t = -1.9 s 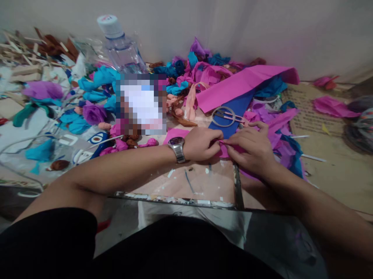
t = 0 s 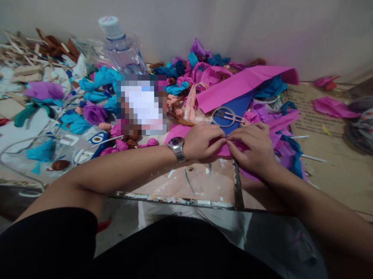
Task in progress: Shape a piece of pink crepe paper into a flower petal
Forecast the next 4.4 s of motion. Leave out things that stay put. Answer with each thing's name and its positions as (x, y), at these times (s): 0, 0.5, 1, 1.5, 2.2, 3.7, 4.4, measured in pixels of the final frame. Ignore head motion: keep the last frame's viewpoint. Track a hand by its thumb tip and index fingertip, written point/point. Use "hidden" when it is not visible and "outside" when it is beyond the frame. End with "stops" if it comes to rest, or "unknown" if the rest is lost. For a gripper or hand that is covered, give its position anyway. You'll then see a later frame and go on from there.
left hand: (227, 140)/(223, 142) (229, 141)/(223, 142) (225, 141)/(223, 142) (223, 141)/(223, 141) (217, 142)/(217, 141) (223, 139)/(215, 144) (222, 141)/(218, 145)

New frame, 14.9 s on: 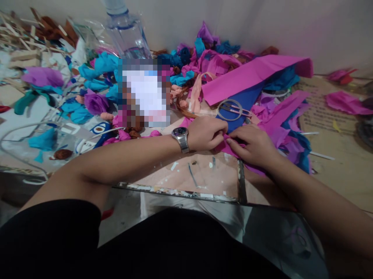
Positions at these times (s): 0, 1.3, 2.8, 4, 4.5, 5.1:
pink crepe paper piece: (226, 146) (225, 144) (228, 153) stops
left hand: (221, 135)/(222, 136) (224, 131)/(223, 135) (226, 142)/(223, 145) stops
right hand: (227, 140)/(226, 141) (229, 140)/(229, 142) (225, 145)/(230, 149) stops

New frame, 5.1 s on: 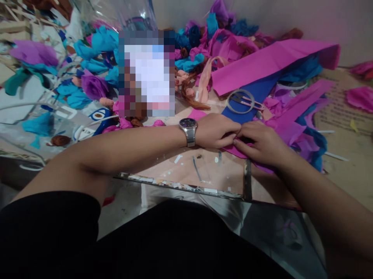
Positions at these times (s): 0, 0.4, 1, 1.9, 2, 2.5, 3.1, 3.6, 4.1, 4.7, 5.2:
pink crepe paper piece: (235, 150) (234, 150) (234, 150) (234, 150) (234, 150) (235, 151) (235, 151) (235, 151) (234, 151) (236, 148) (238, 140)
left hand: (234, 136)/(231, 139) (234, 136)/(231, 139) (234, 136)/(233, 139) (234, 136)/(232, 139) (234, 136)/(233, 139) (234, 136)/(235, 138) (234, 136)/(234, 137) (234, 135)/(233, 138) (233, 136)/(233, 139) (235, 134)/(232, 136) (237, 129)/(234, 130)
right hand: (233, 141)/(237, 144) (233, 141)/(236, 143) (233, 141)/(237, 143) (233, 141)/(238, 144) (233, 141)/(238, 144) (234, 141)/(237, 143) (233, 141)/(238, 143) (233, 141)/(238, 143) (232, 141)/(238, 143) (234, 139)/(235, 143) (238, 132)/(237, 133)

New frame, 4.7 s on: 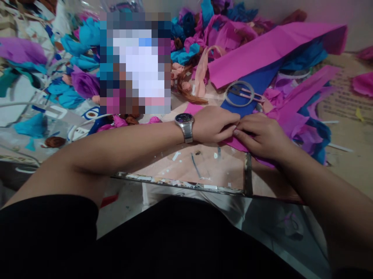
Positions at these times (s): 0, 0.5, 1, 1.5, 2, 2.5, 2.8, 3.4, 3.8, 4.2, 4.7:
pink crepe paper piece: (235, 143) (237, 135) (237, 132) (236, 130) (238, 125) (238, 124) (240, 121) (243, 120) (238, 127) (234, 134) (230, 139)
left hand: (234, 128)/(232, 130) (236, 123)/(233, 124) (234, 122)/(232, 124) (235, 123)/(232, 124) (231, 118)/(236, 119) (228, 116)/(234, 117) (229, 116)/(235, 115) (228, 116)/(235, 114) (232, 122)/(232, 122) (230, 125)/(233, 125) (228, 130)/(230, 130)
right hand: (233, 133)/(234, 138) (238, 126)/(237, 127) (238, 126)/(236, 126) (238, 125)/(237, 124) (244, 121)/(239, 120) (245, 119)/(243, 119) (250, 115)/(247, 113) (257, 107)/(255, 105) (245, 120)/(240, 118) (238, 130)/(232, 127) (233, 133)/(229, 133)

